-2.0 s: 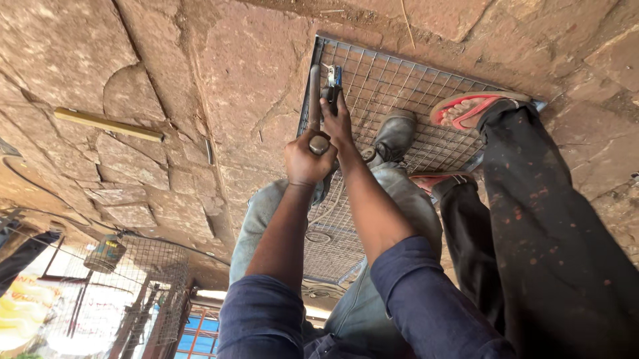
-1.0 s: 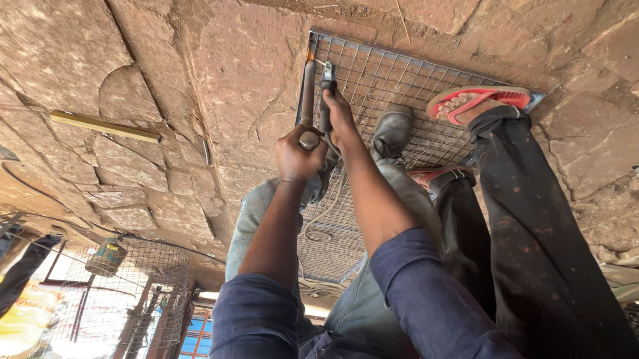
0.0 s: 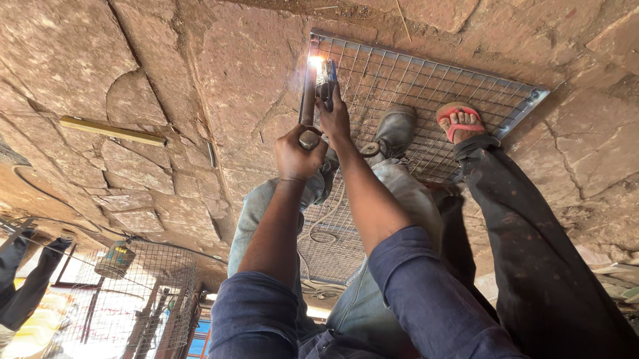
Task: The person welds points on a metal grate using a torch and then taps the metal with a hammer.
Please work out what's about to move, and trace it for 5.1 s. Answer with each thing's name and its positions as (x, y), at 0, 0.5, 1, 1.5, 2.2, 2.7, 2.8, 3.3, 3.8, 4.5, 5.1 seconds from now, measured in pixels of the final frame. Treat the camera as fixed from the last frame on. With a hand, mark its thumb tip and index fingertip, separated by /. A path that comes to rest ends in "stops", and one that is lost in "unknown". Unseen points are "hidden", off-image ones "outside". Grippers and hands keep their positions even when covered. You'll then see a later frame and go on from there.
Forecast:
metal-handled hammer: (309, 103) (308, 103) (308, 103) (309, 103) (312, 122) (245, 226) (236, 238) (278, 192) (378, 133) (386, 91) (440, 76)
black and blue welding torch with cable: (326, 87) (325, 86) (326, 87) (352, 83) (366, 189) (348, 218) (395, 200) (532, 152) (525, 167) stops
left hand: (320, 138)/(315, 132) (322, 139)/(315, 133) (317, 137)/(314, 131) (316, 133)/(312, 129) (316, 155)/(315, 142) (258, 256)/(253, 244) (251, 268)/(246, 257) (286, 230)/(283, 230) (345, 155)/(343, 152) (278, 143)/(285, 131) (283, 141)/(287, 130)
right hand: (316, 100)/(336, 82) (317, 99)/(334, 83) (317, 98)/(335, 80) (341, 93)/(356, 76) (368, 201)/(364, 194) (337, 251)/(350, 223) (378, 222)/(385, 212) (531, 139)/(532, 139) (494, 133)/(518, 122) (382, 97)/(397, 98) (434, 86)/(441, 91)

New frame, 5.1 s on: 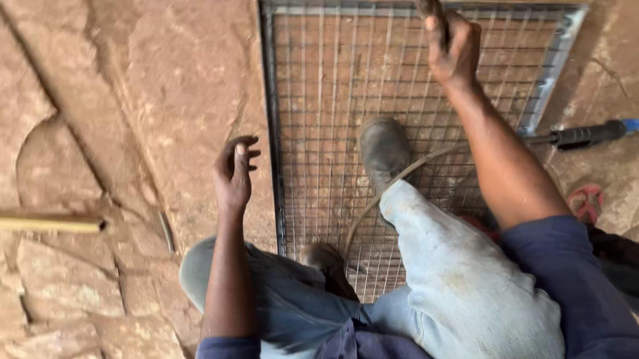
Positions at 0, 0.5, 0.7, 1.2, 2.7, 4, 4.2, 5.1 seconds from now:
metal-handled hammer: (431, 14) (491, 41) (479, 58) (565, 69) (437, 45) (340, 46) (325, 37) (314, 34)
left hand: (241, 145)/(250, 138) (259, 136)/(263, 127) (296, 121)/(298, 109) (307, 114)/(308, 101) (251, 171)/(252, 155) (264, 158)/(261, 141) (268, 161)/(265, 141) (243, 169)/(250, 138)
right hand: (430, 22)/(439, 44) (471, 61)/(473, 70) (452, 61)/(457, 74) (519, 74)/(508, 92) (422, 57)/(424, 57) (339, 55)/(356, 65) (326, 49)/(340, 49) (319, 42)/(340, 51)

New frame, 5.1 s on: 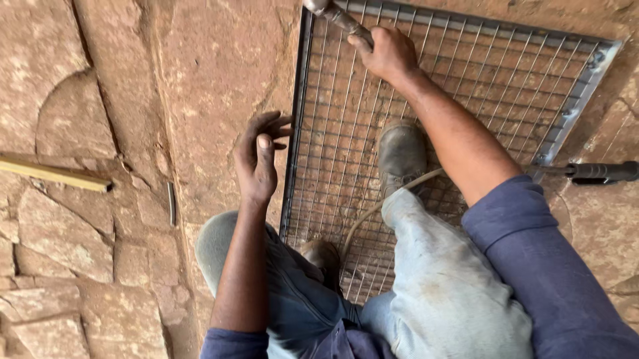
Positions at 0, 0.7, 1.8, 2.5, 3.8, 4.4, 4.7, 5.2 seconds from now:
metal-handled hammer: (351, 26) (324, 164) (157, 95) stops
black and blue welding torch with cable: (604, 173) (604, 173) (604, 173) (518, 29) (352, 48) (352, 49) (354, 46) (432, 101)
left hand: (265, 139)/(275, 113) (322, 175)/(327, 147) (249, 121)/(231, 111) (286, 127)/(270, 113) (294, 140)/(277, 125) (317, 142)/(302, 125) (412, 158)/(405, 123) outside
right hand: (353, 38)/(372, 51) (361, 172)/(357, 151) (601, 144)/(606, 144) (492, 70)/(514, 27) (341, 77)/(360, 33) (339, 80)/(359, 34) (340, 80)/(353, 33) (432, 120)/(423, 101)

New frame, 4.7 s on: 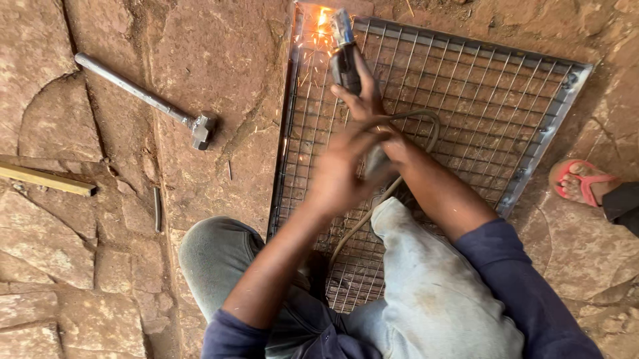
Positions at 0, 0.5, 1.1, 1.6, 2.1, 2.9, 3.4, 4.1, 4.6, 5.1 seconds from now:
black and blue welding torch with cable: (344, 58) (418, 114) (421, 133) (417, 123) (406, 135) (384, 77) (377, 72) (377, 72) (376, 72) (416, 77)
thin welding rod: hidden hidden hidden hidden (320, 81) (264, 116) (268, 116) (278, 121) stops
left hand: (396, 169)/(390, 134) (612, 215)/outside outside outside (337, 77)/(329, 80) (267, 116)/(262, 109) (268, 122)/(266, 113) (280, 124)/(278, 114) (282, 125)/(280, 113) (275, 126)/(274, 115)
right hand: (331, 90)/(344, 45) (418, 133)/(411, 113) (413, 156)/(398, 154) (434, 126)/(399, 137) (428, 130)/(391, 146) (365, 102)/(391, 65) (358, 92)/(389, 58) (358, 93)/(391, 59) (359, 94)/(389, 59) (399, 96)/(425, 68)

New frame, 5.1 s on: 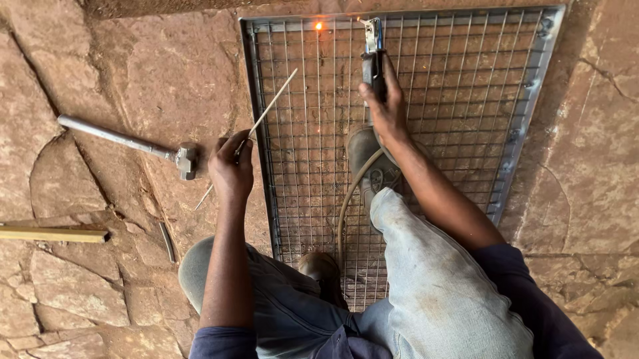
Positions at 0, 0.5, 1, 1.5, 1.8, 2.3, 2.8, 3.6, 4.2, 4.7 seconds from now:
black and blue welding torch with cable: (373, 64) (385, 66) (390, 64) (392, 63) (401, 64) (396, 63) (394, 63) (405, 58) (395, 62) (394, 61)
thin welding rod: (247, 137) (245, 137) (259, 142) (268, 144) (233, 134) (220, 127) (222, 126) (225, 126) stops
left hand: (248, 143)/(245, 133) (247, 143)/(243, 133) (258, 140)/(273, 132) (267, 138)/(282, 132) (236, 140)/(230, 134) (229, 140)/(224, 137) (232, 139)/(227, 135) (234, 139)/(229, 135) stops
right hand: (362, 87)/(383, 52) (378, 79)/(394, 51) (385, 78)/(393, 58) (390, 76)/(398, 54) (390, 78)/(398, 58) (386, 79)/(407, 54) (383, 78)/(401, 52) (393, 72)/(406, 49) (381, 84)/(409, 52) (380, 82)/(408, 51)

